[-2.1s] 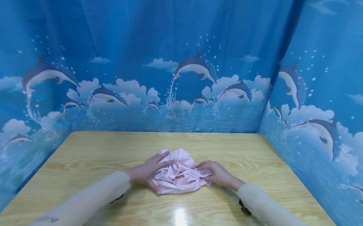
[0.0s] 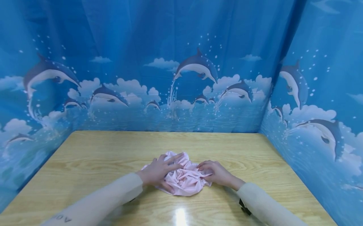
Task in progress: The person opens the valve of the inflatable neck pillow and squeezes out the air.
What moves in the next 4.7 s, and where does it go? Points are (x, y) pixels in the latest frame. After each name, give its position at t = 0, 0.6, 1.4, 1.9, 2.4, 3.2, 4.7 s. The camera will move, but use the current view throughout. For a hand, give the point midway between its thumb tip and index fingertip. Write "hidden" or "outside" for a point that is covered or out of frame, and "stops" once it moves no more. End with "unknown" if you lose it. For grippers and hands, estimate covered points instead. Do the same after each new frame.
left hand: (179, 180) (180, 176) (182, 176) (184, 172) (183, 173) (185, 173) (187, 171)

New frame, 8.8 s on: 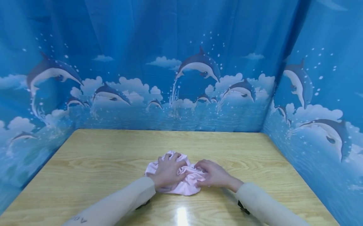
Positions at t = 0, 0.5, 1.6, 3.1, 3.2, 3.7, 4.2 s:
left hand: (188, 169) (187, 166) (177, 175) (184, 173) (184, 173) (183, 172) (187, 171)

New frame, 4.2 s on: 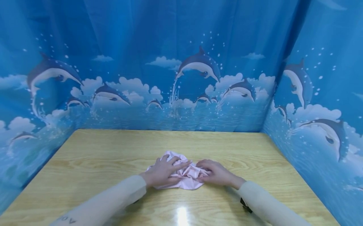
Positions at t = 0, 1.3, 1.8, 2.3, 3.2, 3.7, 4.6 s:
left hand: (187, 171) (185, 177) (186, 173) (186, 174) (183, 169) (178, 169) (174, 169)

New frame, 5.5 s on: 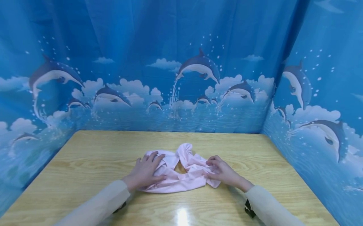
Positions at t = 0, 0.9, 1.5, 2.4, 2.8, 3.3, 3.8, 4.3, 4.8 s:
left hand: (165, 166) (166, 169) (159, 164) (156, 163) (152, 165) (149, 163) (150, 165) (152, 177) (153, 176)
right hand: (205, 171) (206, 170) (212, 163) (213, 159) (208, 156) (215, 153) (212, 156) (199, 172) (200, 175)

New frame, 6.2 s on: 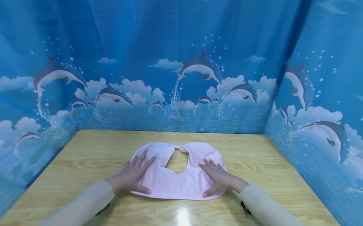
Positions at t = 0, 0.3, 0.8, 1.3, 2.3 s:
right hand: (200, 179) (205, 161) (213, 152) (213, 152) (205, 161)

